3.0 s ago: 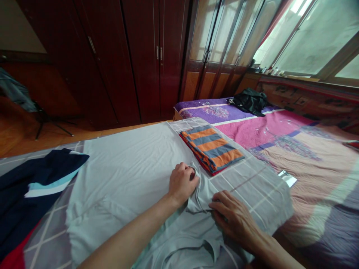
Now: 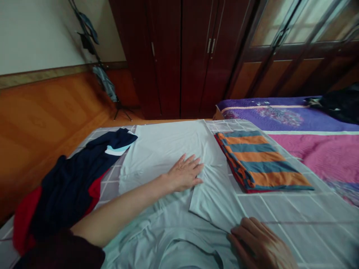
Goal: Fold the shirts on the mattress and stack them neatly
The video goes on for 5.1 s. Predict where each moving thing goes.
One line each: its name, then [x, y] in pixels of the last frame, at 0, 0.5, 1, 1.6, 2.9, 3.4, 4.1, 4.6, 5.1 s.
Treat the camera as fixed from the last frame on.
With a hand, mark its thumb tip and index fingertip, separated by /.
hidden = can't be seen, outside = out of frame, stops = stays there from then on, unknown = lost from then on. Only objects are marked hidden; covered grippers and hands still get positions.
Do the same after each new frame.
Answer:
light gray T-shirt: [171, 168] [172, 180] [174, 180] [173, 185] [173, 194] [174, 192] [175, 189] [173, 163] [174, 161]
left hand: [202, 183]/[204, 167] [171, 188]/[171, 166] outside/[150, 266] outside outside unknown
right hand: [234, 234]/[238, 245] [232, 239]/[227, 230] outside/[242, 257] [250, 265]/[235, 263] outside unknown

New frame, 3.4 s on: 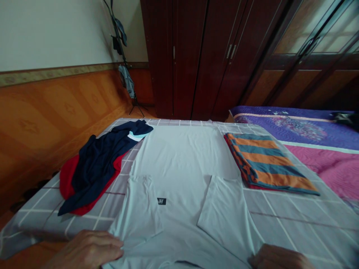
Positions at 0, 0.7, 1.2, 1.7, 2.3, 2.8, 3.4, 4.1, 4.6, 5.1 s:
light gray T-shirt: [184, 172] [185, 169] [183, 154] [184, 153] [184, 152] [184, 151] [178, 149] [177, 150] [180, 150] [180, 152]

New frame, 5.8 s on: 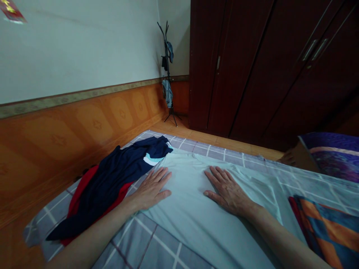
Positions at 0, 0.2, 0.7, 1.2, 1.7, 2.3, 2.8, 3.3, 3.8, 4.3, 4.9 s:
light gray T-shirt: [199, 202] [199, 203] [201, 203] [196, 204] [203, 201] [202, 205] [206, 206] [201, 205] [202, 202] stops
left hand: [171, 193]/[172, 175] [177, 203]/[181, 183] [170, 204]/[170, 180] [173, 209]/[177, 185] stops
right hand: [206, 193]/[205, 173] [206, 192]/[205, 173] [206, 192]/[205, 173] [198, 191]/[201, 173] [174, 219]/[178, 194] [235, 256]/[240, 223] [249, 250]/[263, 225] [242, 230]/[252, 212] [247, 199]/[262, 189] [245, 201]/[250, 190] [250, 204]/[251, 199]

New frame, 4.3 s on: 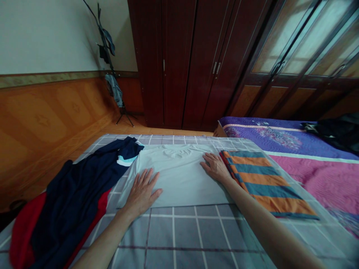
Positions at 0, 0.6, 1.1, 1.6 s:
right hand: [202, 163]/[203, 156] [205, 163]/[205, 161] [184, 174]/[183, 166] [188, 177]/[189, 164]

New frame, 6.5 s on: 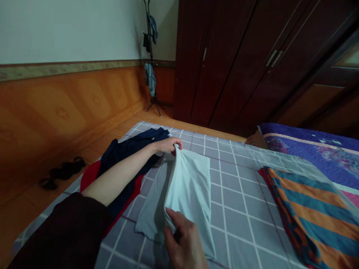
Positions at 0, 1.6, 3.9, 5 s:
light gray T-shirt: [185, 196] [199, 215] [223, 197] [230, 198]
left hand: [176, 152]/[182, 150] [190, 179]/[192, 177] [197, 152]/[199, 150] [205, 225]/[201, 226]
right hand: [161, 226]/[157, 210] [258, 256]/[252, 245] [219, 249]/[214, 241] [237, 251]/[230, 241]

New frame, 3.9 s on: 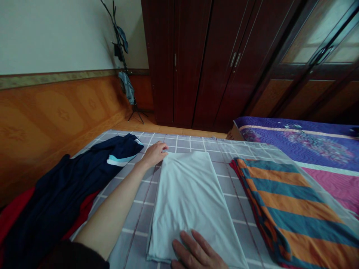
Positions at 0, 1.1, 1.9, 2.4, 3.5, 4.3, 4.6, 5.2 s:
light gray T-shirt: [190, 200] [191, 200] [186, 197] [185, 200] [179, 195] [182, 194] [190, 205] [190, 208]
left hand: [165, 154]/[167, 152] [161, 243]/[157, 245] outside/[206, 267] outside outside/[236, 243] [225, 252]/[227, 234] [191, 173]/[196, 170] [190, 180]/[186, 160]
right hand: outside/[174, 262] outside/[185, 259] [219, 205]/[213, 200] [216, 154]/[205, 159] [172, 149]/[167, 151] [187, 157]/[190, 147] [196, 165]/[194, 156] [194, 171]/[196, 158]

